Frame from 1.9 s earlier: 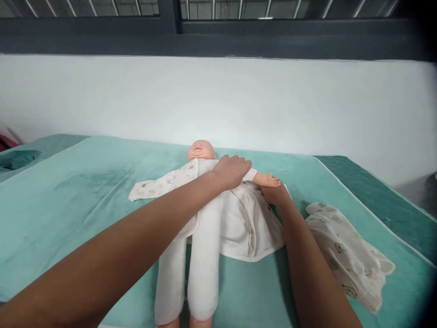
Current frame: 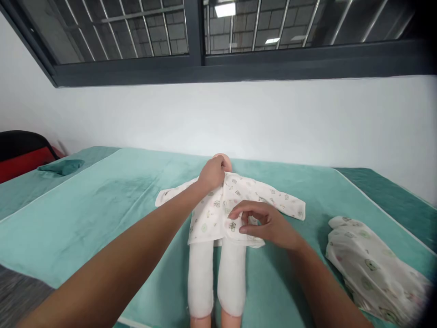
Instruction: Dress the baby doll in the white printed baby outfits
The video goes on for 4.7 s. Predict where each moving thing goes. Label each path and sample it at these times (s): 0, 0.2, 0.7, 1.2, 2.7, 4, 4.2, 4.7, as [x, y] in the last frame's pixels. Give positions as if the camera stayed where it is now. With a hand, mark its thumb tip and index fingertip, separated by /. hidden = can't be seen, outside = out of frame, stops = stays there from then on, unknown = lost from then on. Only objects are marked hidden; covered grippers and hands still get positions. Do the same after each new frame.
white printed baby shirt: hidden [223, 208] [230, 204] [216, 205] [177, 298] stops
white printed baby pants: [374, 268] [374, 268] [374, 268] [374, 268] [374, 268] hidden hidden outside
right hand: [240, 230]/[233, 219] [240, 218]/[240, 219] [249, 196]/[256, 207] [243, 201]/[243, 203] [290, 247]/[290, 229] unknown

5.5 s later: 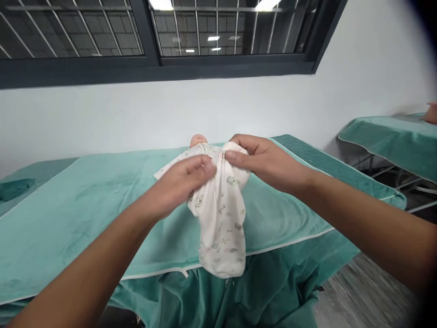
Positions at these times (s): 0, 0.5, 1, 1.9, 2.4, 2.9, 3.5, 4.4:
white printed baby pants: [221, 208] [208, 216] [200, 220] [204, 215] [210, 230] [215, 234] [211, 219] [208, 202]
left hand: [219, 171]/[218, 181] [209, 179]/[217, 171] [193, 179]/[200, 168] [195, 191]/[200, 176] [215, 198]/[212, 202] unknown
right hand: [225, 155]/[225, 165] [208, 184]/[204, 184] [197, 194]/[192, 196] [204, 178]/[194, 176] [225, 201]/[226, 205] [230, 207]/[229, 210] [229, 189]/[230, 186] [222, 171]/[224, 173]

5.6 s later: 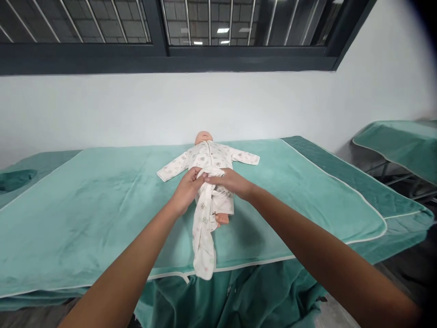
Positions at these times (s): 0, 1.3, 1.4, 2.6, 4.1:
white printed baby pants: [210, 208] [209, 205] [209, 205] [217, 205] [215, 233]
left hand: [209, 174]/[208, 178] [211, 174]/[213, 175] [209, 173]/[214, 174] [211, 180]/[215, 176] [209, 228]/[210, 230]
right hand: [206, 179]/[204, 179] [214, 196]/[204, 187] [213, 191]/[205, 184] [215, 183]/[208, 183] [216, 210]/[218, 210]

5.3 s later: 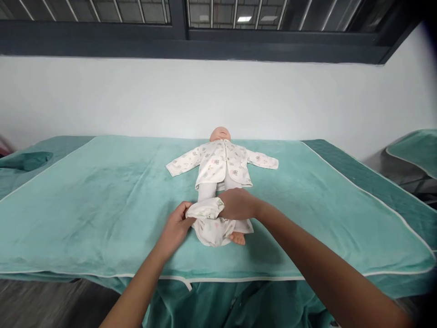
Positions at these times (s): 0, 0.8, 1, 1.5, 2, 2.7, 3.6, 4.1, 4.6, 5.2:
white printed baby pants: [214, 222] [213, 221] [214, 218] [216, 216] [217, 212] [217, 214] [221, 213] [221, 213] [221, 213] [222, 217]
left hand: [197, 215]/[197, 214] [195, 209]/[192, 202] [195, 206]/[192, 201] [215, 244]/[212, 241] [198, 213]/[197, 221] [185, 197]/[189, 198] [170, 170]/[176, 173] [192, 189]/[194, 196] [194, 192]/[197, 195] [200, 212]/[204, 209]
right hand: [218, 215]/[227, 212] [220, 221]/[219, 213] [215, 208]/[220, 208] [217, 204]/[220, 206] [219, 204]/[219, 205] [222, 201]/[222, 199] [274, 167]/[273, 176] [253, 174]/[248, 170] [251, 178]/[246, 170] [245, 203]/[246, 203]

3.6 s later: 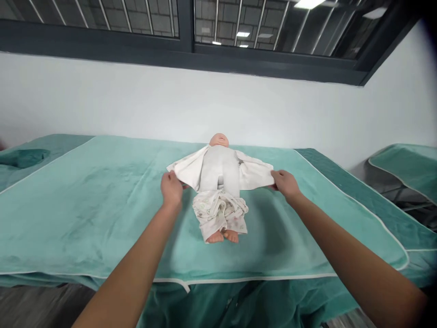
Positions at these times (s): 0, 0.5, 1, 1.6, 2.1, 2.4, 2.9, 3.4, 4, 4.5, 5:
white printed baby pants: [221, 213] [221, 213] [221, 213] [222, 217] [223, 218] [221, 218] [219, 204] [220, 205] [221, 206] stops
left hand: [172, 172]/[178, 174] [193, 191]/[194, 198] [195, 193]/[197, 197] [201, 212]/[205, 209] [206, 210]/[207, 210] [205, 211]/[203, 212] [200, 175]/[197, 177] [202, 178]/[201, 174] [205, 178]/[204, 181] [205, 188]/[205, 179] [205, 184]/[202, 181]
right hand: [270, 172]/[268, 180] [250, 178]/[246, 174] [248, 182]/[244, 174] [244, 204]/[244, 205] [242, 208]/[246, 205] [243, 209]/[246, 209] [243, 174]/[245, 178] [237, 179]/[238, 178] [239, 177]/[239, 177] [240, 183]/[240, 182] [242, 175]/[245, 179]

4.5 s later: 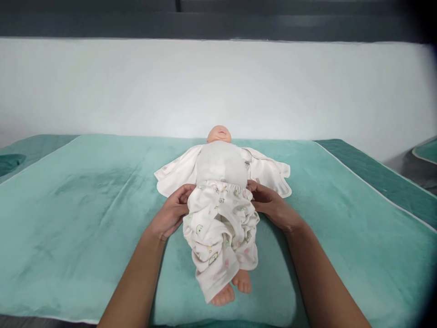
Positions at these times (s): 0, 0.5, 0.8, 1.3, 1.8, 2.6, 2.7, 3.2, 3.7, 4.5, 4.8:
baby doll: [221, 189] [224, 185] [223, 186] [225, 185] [222, 181] [222, 173] stops
white printed baby pants: [221, 233] [224, 232] [222, 231] [225, 224] [222, 216] [224, 213] stops
left hand: [199, 208]/[199, 192] [199, 202]/[194, 197] [199, 194]/[191, 195] [207, 179]/[198, 179] [203, 163]/[200, 162] [201, 156]/[202, 155] [202, 156]/[204, 153] [208, 154]/[208, 158] [206, 151]/[204, 155] [206, 152]/[210, 149] [205, 161]/[210, 150]
right hand: [249, 203]/[248, 198] [250, 189]/[255, 192] [251, 181]/[254, 187] [251, 174]/[251, 180] [244, 159]/[246, 164] [238, 150]/[241, 155] [237, 151]/[240, 156] [236, 149]/[232, 156] [235, 150]/[232, 155] [234, 148]/[235, 147] [236, 151]/[230, 149]

